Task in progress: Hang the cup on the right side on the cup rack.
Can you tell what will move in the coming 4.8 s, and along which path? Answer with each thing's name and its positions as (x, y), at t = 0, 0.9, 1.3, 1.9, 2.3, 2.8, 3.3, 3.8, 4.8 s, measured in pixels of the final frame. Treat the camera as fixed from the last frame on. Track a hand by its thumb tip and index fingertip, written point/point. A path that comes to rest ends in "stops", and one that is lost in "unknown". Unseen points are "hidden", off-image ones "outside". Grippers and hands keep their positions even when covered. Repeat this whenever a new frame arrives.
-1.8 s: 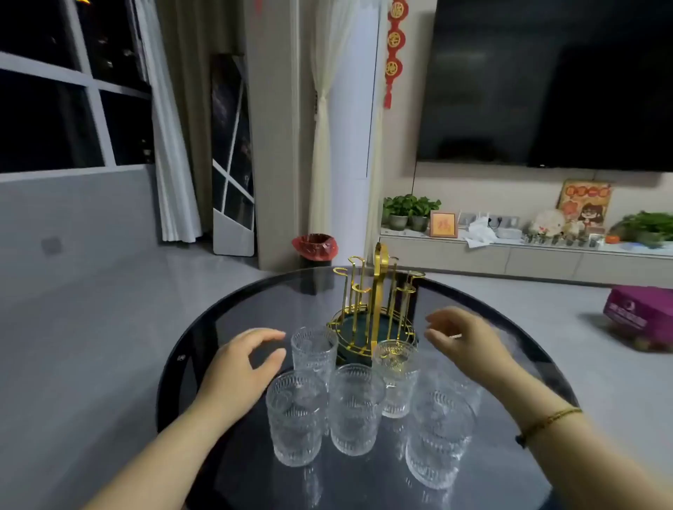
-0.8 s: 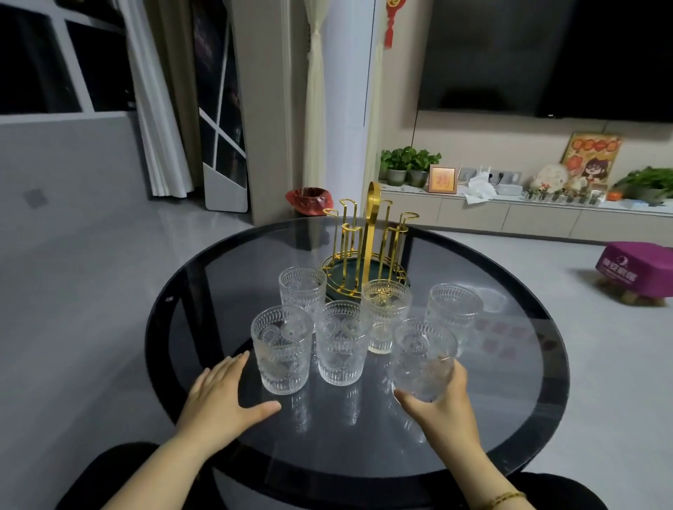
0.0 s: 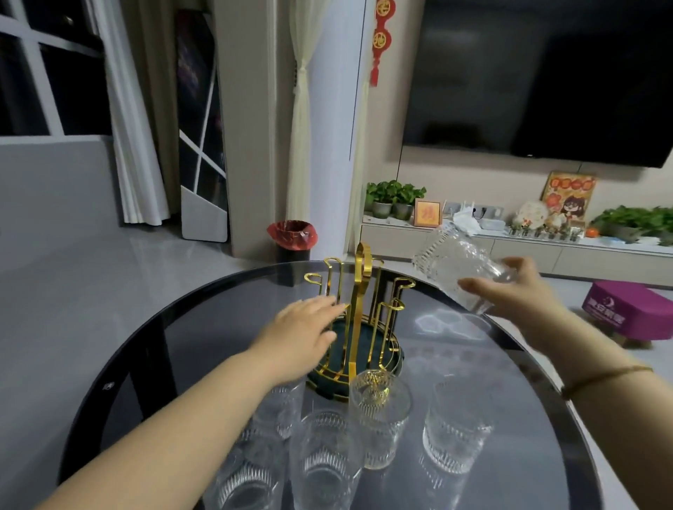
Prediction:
clear ribbed glass cup: (461, 269) (385, 252) (378, 282) stops
clear ribbed glass cup: (457, 425) (457, 425) (457, 425) (457, 425) (457, 425) (457, 425) (457, 417) (475, 387) (404, 280)
left hand: (337, 322)/(346, 285) (347, 332)/(354, 286) (346, 335)/(352, 290) (345, 338)/(349, 291) (346, 337)/(344, 282) (357, 350)/(346, 288) (355, 349)/(347, 291) (353, 338)/(350, 287) (356, 333)/(354, 289)
right hand: (452, 283)/(484, 257) (376, 251)/(389, 218) (367, 278)/(373, 247) (365, 276)/(376, 247) (414, 270)/(422, 249) (461, 417)/(494, 389) (424, 436)/(468, 410) (451, 401)/(487, 367) (397, 295)/(398, 252)

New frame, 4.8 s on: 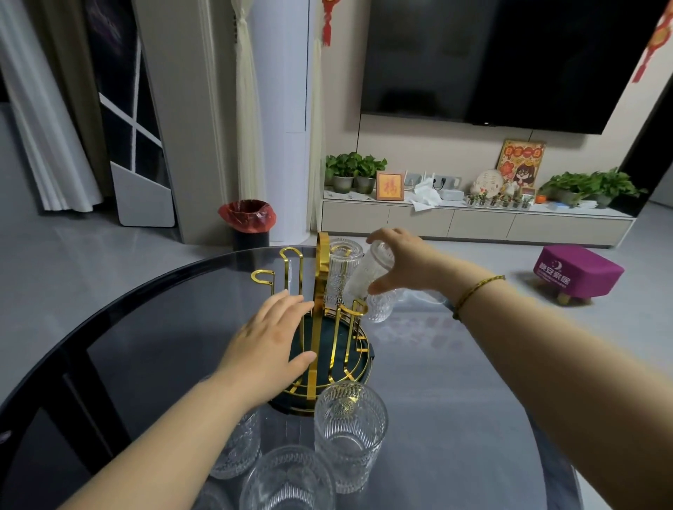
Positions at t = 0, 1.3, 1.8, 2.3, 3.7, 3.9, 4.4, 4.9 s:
clear ribbed glass cup: (350, 435) (350, 435) (350, 435) (350, 435) (346, 337) stops
left hand: (318, 343)/(313, 289) (314, 344)/(313, 286) (306, 359)/(298, 292) (315, 360)/(298, 295) (294, 338)/(297, 292) (294, 337)/(297, 291) (294, 338)/(297, 290) (183, 381)/(201, 340)
right hand: (364, 292)/(363, 239) (382, 320)/(397, 266) (351, 498)/(370, 399) (328, 479)/(351, 424) (335, 336)/(336, 275) (334, 333)/(334, 281) (327, 331)/(329, 277) (345, 431)/(351, 375)

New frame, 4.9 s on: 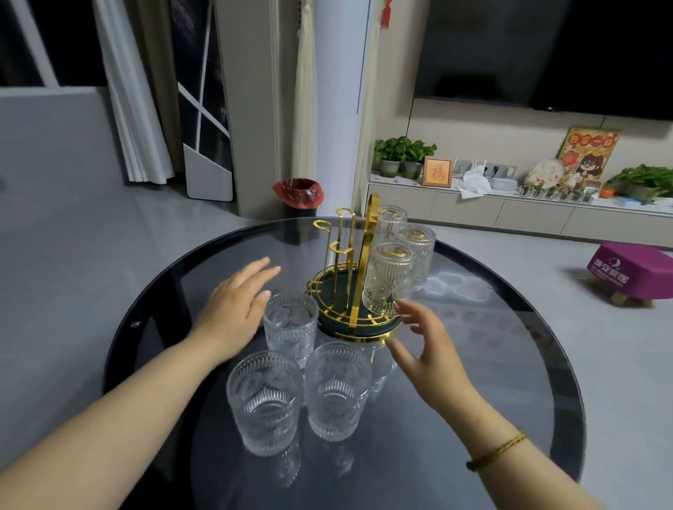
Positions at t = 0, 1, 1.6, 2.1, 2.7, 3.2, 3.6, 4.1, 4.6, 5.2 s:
clear ribbed glass cup: (336, 390) (353, 376) (377, 189) (345, 184) (343, 232) (345, 232) (346, 233) (346, 234) (340, 225) (335, 223)
left hand: (266, 287)/(277, 262) (218, 377)/(224, 354) (324, 263)/(332, 230) (342, 281)/(351, 237) (336, 281)/(348, 240) (335, 278)/(347, 239) (308, 280)/(320, 244) (330, 272)/(342, 237) (265, 282)/(272, 251) (226, 381)/(225, 346)
right hand: (381, 337)/(389, 298) (329, 417)/(346, 373) (377, 219)/(390, 173) (340, 187)/(339, 147) (341, 236)/(327, 202) (338, 235)/(325, 199) (336, 225)/(331, 202) (335, 222)/(332, 202) (327, 206)/(325, 186) (244, 490)/(271, 384)

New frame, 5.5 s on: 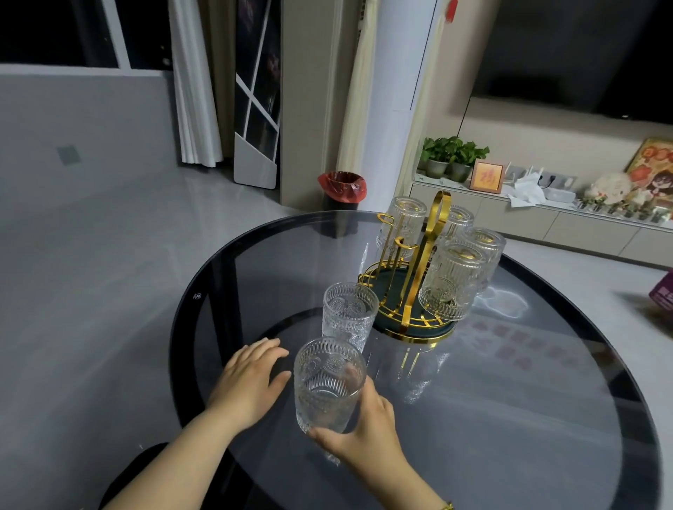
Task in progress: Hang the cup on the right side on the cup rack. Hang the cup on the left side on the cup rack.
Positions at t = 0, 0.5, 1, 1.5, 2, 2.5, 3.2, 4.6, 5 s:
clear ribbed glass cup: (328, 387) (385, 358) (438, 232) (405, 249) (396, 271) (393, 271) (410, 288) stops
clear ribbed glass cup: (349, 314) (349, 314) (349, 314) (349, 314) (349, 314) (349, 314) (321, 302) (369, 201) (391, 230)
left hand: (289, 360)/(288, 334) (287, 348)/(290, 327) (354, 323)/(322, 270) (363, 322)/(325, 259) (316, 347)/(273, 293) (315, 342)/(287, 305) (335, 341)/(304, 296) (353, 211)/(362, 166) (394, 231)/(412, 198)
right hand: (303, 429)/(329, 362) (375, 400)/(390, 346) (441, 243)/(459, 185) (400, 247)/(395, 194) (390, 265)/(384, 219) (385, 264)/(383, 218) (436, 216)/(439, 200) (448, 228)/(446, 200) (451, 231)/(448, 203)

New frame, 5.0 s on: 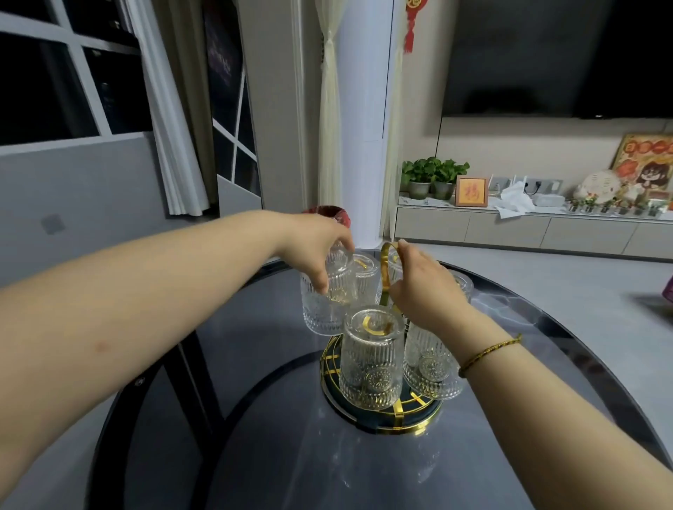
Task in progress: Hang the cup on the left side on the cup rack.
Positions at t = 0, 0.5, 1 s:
clear ribbed glass cup: (328, 291) (330, 320) (327, 319)
left hand: (331, 292)/(354, 248) (325, 318)/(363, 281) (291, 318)/(301, 306)
right hand: (399, 281)/(395, 249) (396, 282)/(395, 237) (432, 322)/(438, 285)

